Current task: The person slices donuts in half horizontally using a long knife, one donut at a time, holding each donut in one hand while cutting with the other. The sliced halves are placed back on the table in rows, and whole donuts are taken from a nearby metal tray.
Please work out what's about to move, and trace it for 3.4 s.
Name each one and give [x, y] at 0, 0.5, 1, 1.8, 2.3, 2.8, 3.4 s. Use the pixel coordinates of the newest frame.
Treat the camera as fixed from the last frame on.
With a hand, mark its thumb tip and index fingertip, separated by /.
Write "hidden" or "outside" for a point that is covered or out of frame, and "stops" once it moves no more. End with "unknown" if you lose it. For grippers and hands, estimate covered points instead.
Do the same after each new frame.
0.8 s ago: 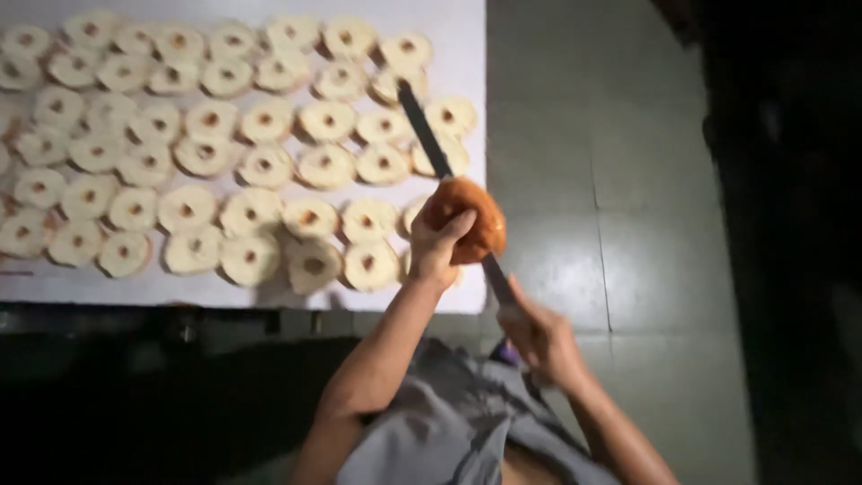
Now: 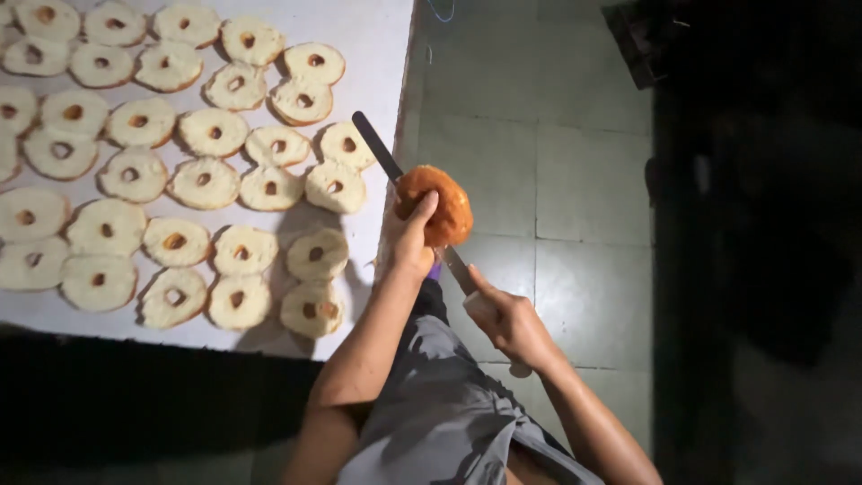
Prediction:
long knife with white handle: [451, 259] [446, 184] [545, 88] [544, 47] [542, 23] [537, 22] [390, 95]
golden-brown donut: [436, 205] [351, 116] [373, 104] [373, 108] [382, 112] [391, 95] [370, 40]
left hand: [431, 192]/[419, 173] [334, 117]/[330, 124] [383, 124]/[384, 99] [391, 148]/[382, 126] [402, 135]/[398, 113] [424, 112]/[406, 88] [358, 209]/[328, 198]
right hand: [476, 311]/[474, 266] [531, 236]/[506, 204] [588, 131]/[576, 105] [588, 81]/[571, 57] [583, 60]/[566, 34] [576, 55]/[560, 34] [444, 130]/[419, 102]

